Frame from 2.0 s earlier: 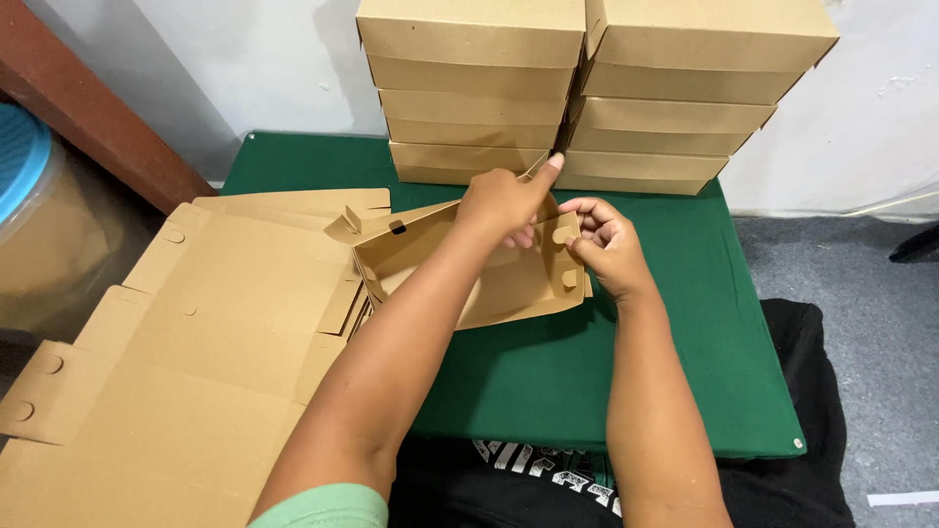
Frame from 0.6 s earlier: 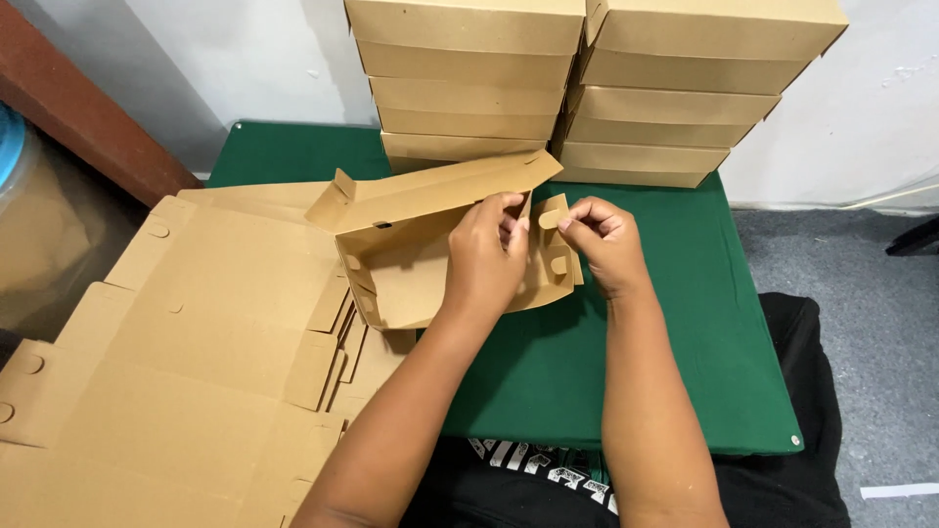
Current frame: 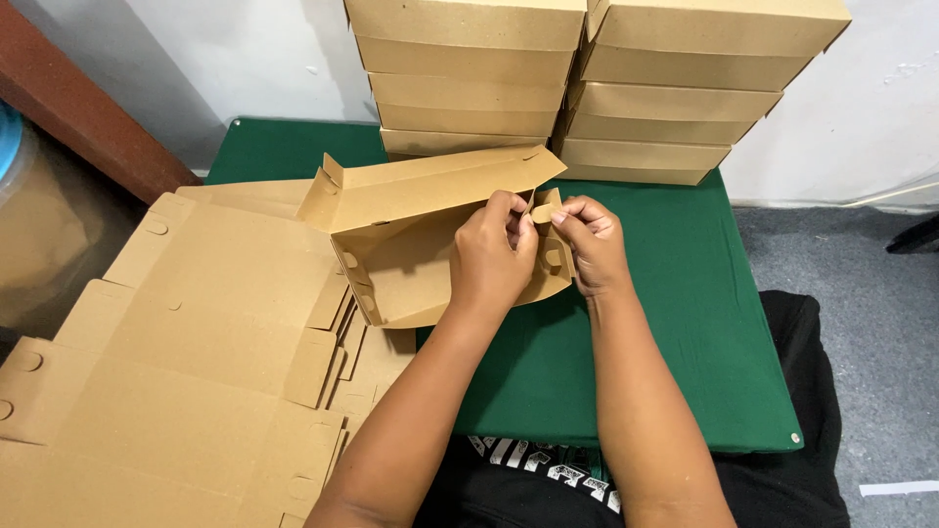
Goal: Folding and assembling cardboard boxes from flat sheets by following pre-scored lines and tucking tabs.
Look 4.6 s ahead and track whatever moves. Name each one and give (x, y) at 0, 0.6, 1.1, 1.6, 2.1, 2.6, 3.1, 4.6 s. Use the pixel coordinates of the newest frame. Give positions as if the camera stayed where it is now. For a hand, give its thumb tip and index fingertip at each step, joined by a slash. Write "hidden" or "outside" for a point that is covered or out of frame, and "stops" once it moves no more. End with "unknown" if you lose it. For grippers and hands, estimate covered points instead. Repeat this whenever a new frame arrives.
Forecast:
brown cardboard box with hinged lid: (439, 238) (439, 233) (441, 231) (440, 223) (439, 224) (446, 219) (442, 212) (517, 179)
left hand: (526, 223)/(522, 213) (521, 226)/(519, 216) (520, 225)/(517, 221) (518, 229)/(515, 226) (510, 228)/(513, 215) (519, 232)/(521, 225) (518, 231)/(522, 207) (517, 270)/(533, 236)
right hand: (552, 219)/(558, 218) (548, 222)/(556, 222) (541, 217)/(544, 216) (544, 215)/(541, 227) (539, 219)/(547, 218) (541, 215)/(549, 219) (543, 211)/(544, 220) (649, 203)/(661, 167)

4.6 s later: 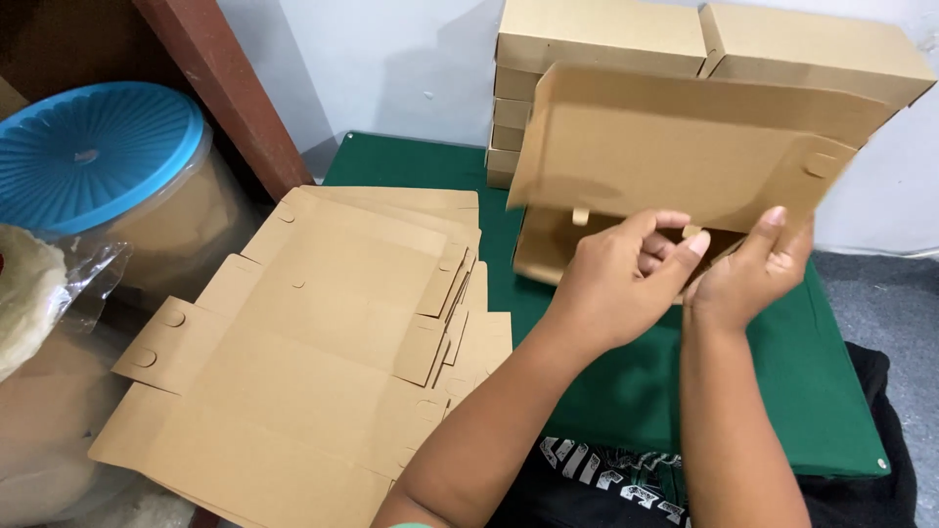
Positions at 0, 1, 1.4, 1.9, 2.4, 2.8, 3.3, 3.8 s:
brown cardboard box with hinged lid: (668, 183) (601, 195) (606, 193) (604, 171) (602, 165) (597, 168) (577, 181) (568, 182)
left hand: (700, 244)/(687, 229) (654, 204)/(650, 205) (653, 186)/(654, 174) (661, 181)/(661, 169) (666, 182)/(662, 179) (665, 190)/(665, 188) (650, 200)/(651, 178) (643, 193)/(629, 189)
right hand: (780, 212)/(792, 182) (703, 236)/(695, 224) (721, 199)/(716, 188) (709, 182)/(716, 186) (688, 182)/(692, 189) (680, 184)/(687, 190) (666, 196)/(673, 199) (642, 204)/(635, 201)

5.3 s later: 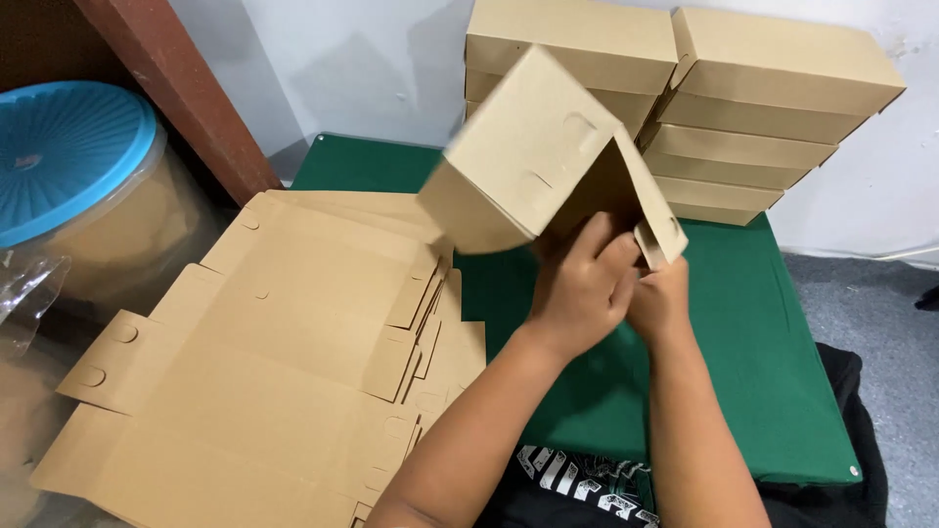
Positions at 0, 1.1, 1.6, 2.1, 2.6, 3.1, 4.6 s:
brown cardboard box with hinged lid: (550, 164) (535, 162) (534, 186) (530, 185) (522, 186) (527, 189) (540, 188)
left hand: (636, 247)/(631, 238) (639, 276)/(633, 236) (601, 244)/(605, 246) (592, 240)/(602, 250) (592, 239)/(588, 261) (595, 240)/(590, 264) (603, 248)/(600, 272)
right hand: (618, 250)/(618, 229) (675, 217)/(670, 226) (636, 230)/(629, 246) (627, 236)/(623, 246) (621, 240)/(615, 248) (617, 246)/(610, 261) (623, 262)/(623, 266)

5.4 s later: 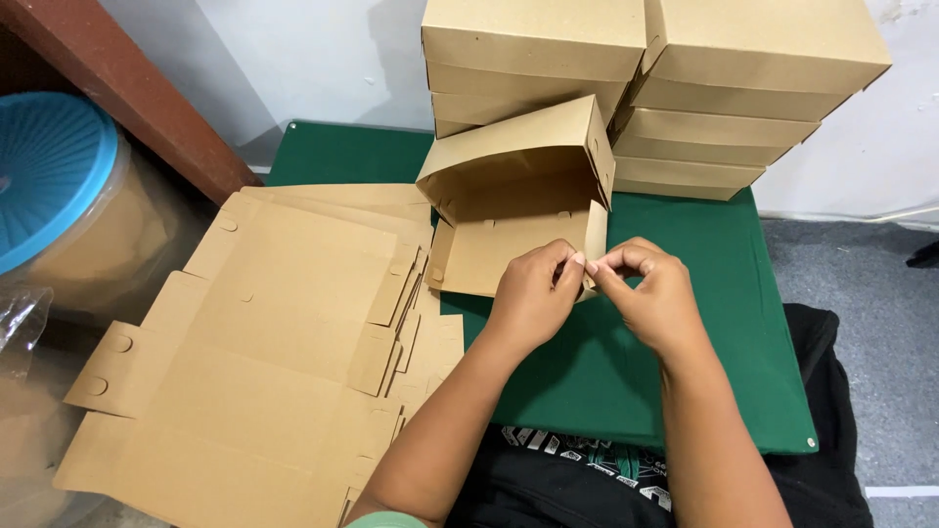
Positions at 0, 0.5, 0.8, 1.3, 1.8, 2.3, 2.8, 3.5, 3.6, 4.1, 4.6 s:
brown cardboard box with hinged lid: (518, 198) (524, 229) (525, 230) (522, 230) (524, 234) (486, 250) (498, 232) (553, 240) (560, 248) (552, 277) (547, 277)
left hand: (575, 261)/(575, 278) (584, 313)/(566, 300) (586, 333)/(567, 324) (582, 329)/(573, 326) (498, 315)/(478, 326) (433, 307)/(409, 265) (418, 197)/(443, 160) (446, 227)/(449, 213) (449, 232)/(451, 216) (431, 270)/(455, 238) (433, 323)/(444, 240)
right hand: (598, 273)/(595, 277) (605, 274)/(596, 268) (595, 314)/(580, 300) (590, 322)/(588, 313) (579, 306)/(575, 294) (572, 270)/(569, 254) (586, 211)/(637, 145) (648, 205)/(642, 211) (654, 223)/(648, 228) (633, 263)/(628, 227) (622, 263)/(639, 235)

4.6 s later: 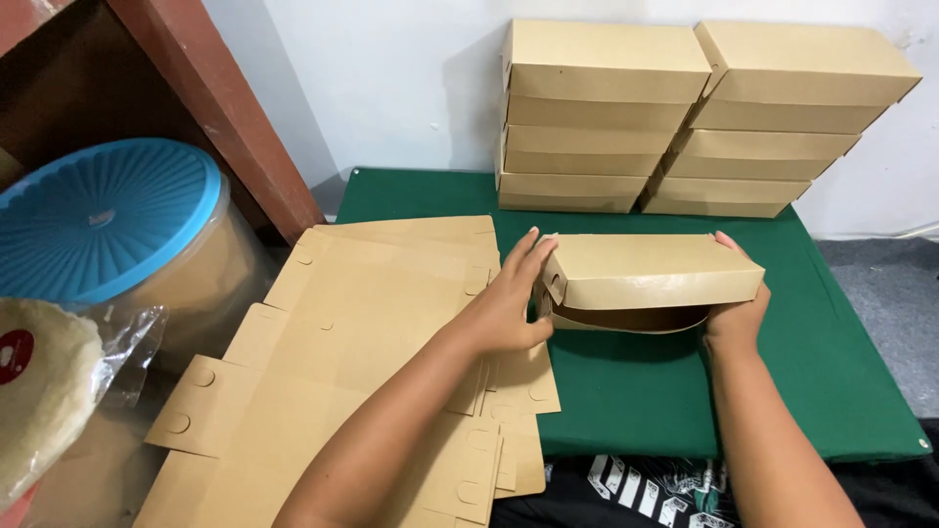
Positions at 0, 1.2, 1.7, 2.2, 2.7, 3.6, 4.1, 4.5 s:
brown cardboard box with hinged lid: (646, 279) (623, 271) (615, 263) (615, 254) (602, 247) stops
left hand: (547, 325)/(554, 242) (537, 288)/(538, 230) (528, 270)/(524, 259) (528, 259)/(523, 252) (512, 252)/(509, 246) (516, 251)/(514, 250) (511, 253)/(509, 245) (524, 261)/(514, 251)
right hand: (706, 267)/(721, 239) (716, 312)/(704, 246) (709, 308)/(700, 245) (696, 281)/(697, 233) (677, 300)/(687, 235) (685, 264)/(672, 230) (669, 289)/(671, 237) (666, 302)/(679, 242)

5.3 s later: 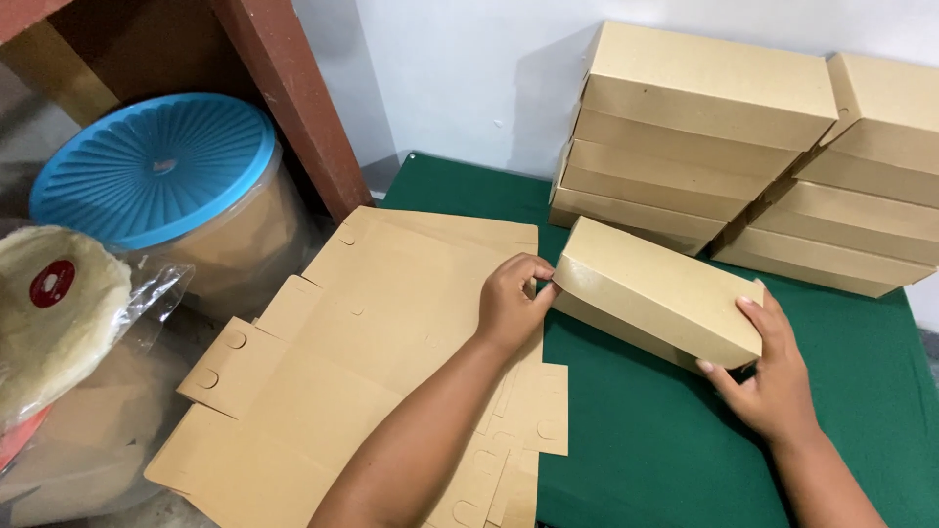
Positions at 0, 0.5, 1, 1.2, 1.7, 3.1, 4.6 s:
left hand: (555, 284)/(551, 283) (556, 284)/(553, 284) (563, 285)/(565, 281) (559, 283)/(564, 281) (558, 277)/(549, 227) (601, 305)/(592, 241) (613, 314)/(613, 275)
right hand: (704, 364)/(740, 300) (716, 350)/(735, 304) (737, 328)/(743, 294) (729, 338)/(737, 298) (720, 345)/(733, 298) (761, 349)/(821, 276) (719, 333)/(746, 285)

